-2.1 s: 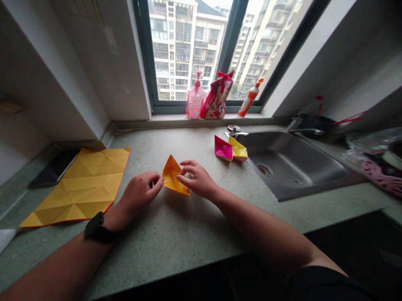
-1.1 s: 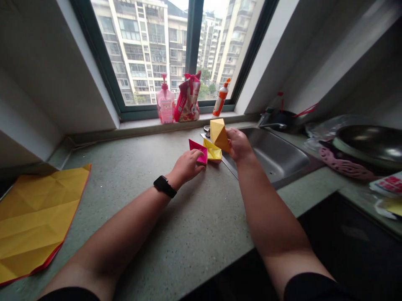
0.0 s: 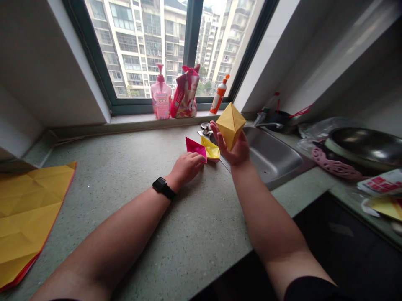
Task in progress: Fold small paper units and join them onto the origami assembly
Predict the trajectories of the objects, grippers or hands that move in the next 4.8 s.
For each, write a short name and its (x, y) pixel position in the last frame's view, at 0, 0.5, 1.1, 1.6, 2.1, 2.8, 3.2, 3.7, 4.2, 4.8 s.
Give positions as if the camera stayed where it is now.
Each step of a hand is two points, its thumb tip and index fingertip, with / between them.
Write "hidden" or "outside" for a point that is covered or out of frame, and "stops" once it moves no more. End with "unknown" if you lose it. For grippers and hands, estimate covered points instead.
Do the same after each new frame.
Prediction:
golden-yellow folded paper unit: (231, 125) (232, 126) (222, 130) (207, 142) (207, 144) (206, 145) (205, 146) stops
pink and yellow origami assembly: (203, 150) (203, 150) (203, 150) (203, 150) (198, 151) (198, 153) stops
left hand: (204, 163)/(204, 164) (204, 164)/(205, 165) (203, 163)/(205, 165) (204, 163)/(207, 163) (206, 163)/(202, 158) stops
right hand: (234, 124)/(217, 123) (234, 126)/(216, 126) (225, 128)/(221, 133) (211, 144)/(213, 146) (212, 147)/(211, 148) (211, 148)/(211, 148) (212, 149)/(211, 150) (206, 146)/(208, 150) (205, 147)/(206, 150) (203, 147)/(204, 148)

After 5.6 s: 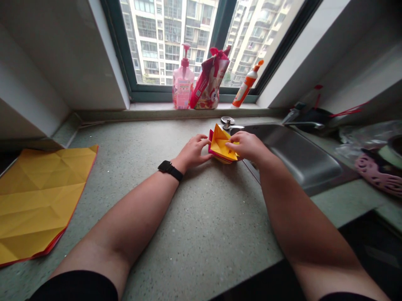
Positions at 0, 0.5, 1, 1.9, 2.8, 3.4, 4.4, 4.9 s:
golden-yellow folded paper unit: (222, 144) (232, 142) (233, 143) (232, 144) (229, 143) (227, 144) (222, 146) (221, 148)
left hand: (213, 156)/(213, 147) (218, 163)/(222, 154) (218, 157)/(221, 157) (220, 160)/(222, 158) (218, 159)/(225, 159) (218, 159)/(224, 159) (215, 156)/(216, 152) (212, 158)/(213, 160)
right hand: (226, 145)/(227, 146) (227, 143)/(232, 146) (230, 145)/(231, 146) (228, 146)/(232, 147) (232, 145)/(231, 147) (226, 145)/(225, 146) (217, 149)/(224, 149) (219, 148)/(224, 148)

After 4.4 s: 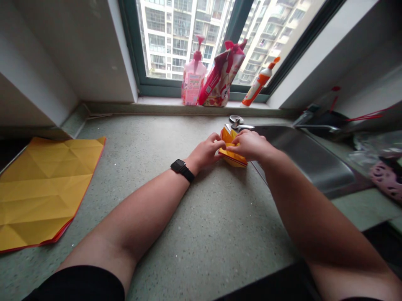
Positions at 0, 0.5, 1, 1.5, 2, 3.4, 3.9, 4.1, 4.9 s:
pink and yellow origami assembly: (232, 157) (233, 159) (236, 147) stops
creased yellow paper sheet: (50, 185) (50, 185) (50, 185) (50, 185) (50, 185) (156, 170) (164, 178) (165, 178) (157, 176)
left hand: (223, 155)/(225, 151) (220, 157)/(221, 159) (216, 155)/(217, 158) (215, 151)/(219, 152) (103, 160)/(111, 154) (156, 207)/(154, 200) (162, 219)/(170, 197) (162, 225)/(170, 199) (127, 226)/(136, 218)
right hand: (225, 148)/(232, 148) (227, 147)/(232, 148) (234, 136)/(238, 142) (247, 135)/(246, 131) (176, 143)/(170, 140) (189, 145)/(186, 137) (169, 171)/(167, 162) (169, 170)/(167, 162) (172, 160)/(166, 166)

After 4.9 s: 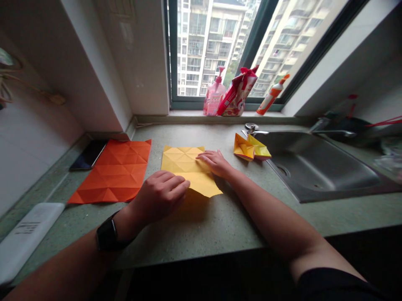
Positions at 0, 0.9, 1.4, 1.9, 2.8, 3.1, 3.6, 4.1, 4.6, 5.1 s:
left hand: (185, 189)/(188, 186) (181, 175)/(179, 169) (183, 179)/(186, 167) (183, 182)/(184, 170) (184, 184)/(184, 168) (183, 183)/(182, 167) (180, 185)/(177, 166) (162, 155)/(164, 147) (190, 194)/(182, 184) (188, 195)/(183, 184)
right hand: (201, 156)/(195, 162) (196, 161)/(191, 158) (192, 177)/(188, 172) (188, 180)/(185, 164) (190, 181)/(189, 161) (188, 182)/(187, 162) (194, 180)/(192, 160) (195, 174)/(194, 161) (201, 168)/(203, 169) (195, 178)/(193, 176)

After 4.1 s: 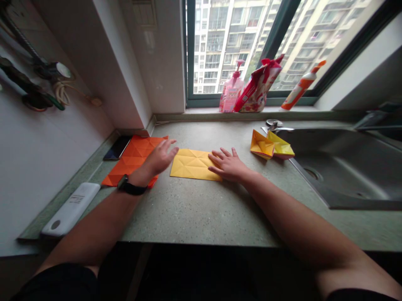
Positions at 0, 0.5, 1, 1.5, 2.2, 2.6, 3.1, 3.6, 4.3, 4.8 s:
creased yellow paper sheet: (197, 165) (202, 166) (198, 164) (200, 160) (200, 161) (199, 164) (199, 161) (197, 164) (198, 164) (199, 155)
left hand: (176, 148)/(179, 142) (202, 188)/(195, 178) (200, 188)/(195, 177) (194, 177)/(190, 178) (185, 178)/(191, 166) (181, 169)/(184, 169) (183, 166)/(181, 157) (184, 170)/(183, 151) (190, 173)/(190, 158) (184, 159)/(177, 140)
right hand: (208, 169)/(207, 157) (214, 163)/(216, 165) (208, 173)/(206, 171) (206, 183)/(203, 168) (211, 169)/(205, 169) (210, 175)/(203, 167) (211, 169)/(209, 164) (210, 164)/(207, 152) (206, 169)/(203, 161) (208, 164)/(211, 145)

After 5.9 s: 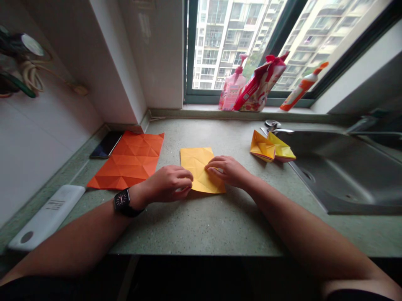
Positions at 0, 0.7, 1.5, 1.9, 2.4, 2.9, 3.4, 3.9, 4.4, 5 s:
creased yellow paper sheet: (200, 171) (198, 165) (199, 163) (196, 164) (195, 167) (197, 166) (198, 165) (196, 167) stops
left hand: (189, 188)/(188, 192) (186, 194)/(191, 167) (184, 171)/(182, 160) (183, 172)/(183, 150) (193, 184)/(203, 177) (193, 198)/(202, 181) (194, 185)/(202, 179) (189, 180)/(192, 168) (188, 179)/(179, 160) (180, 164)/(176, 163)
right hand: (209, 169)/(204, 172) (215, 169)/(209, 168) (213, 169)/(210, 166) (211, 166)/(210, 147) (202, 172)/(201, 170) (210, 174)/(209, 157) (207, 167)/(204, 165) (202, 174)/(202, 170) (202, 175)/(201, 170) (204, 170)/(202, 162)

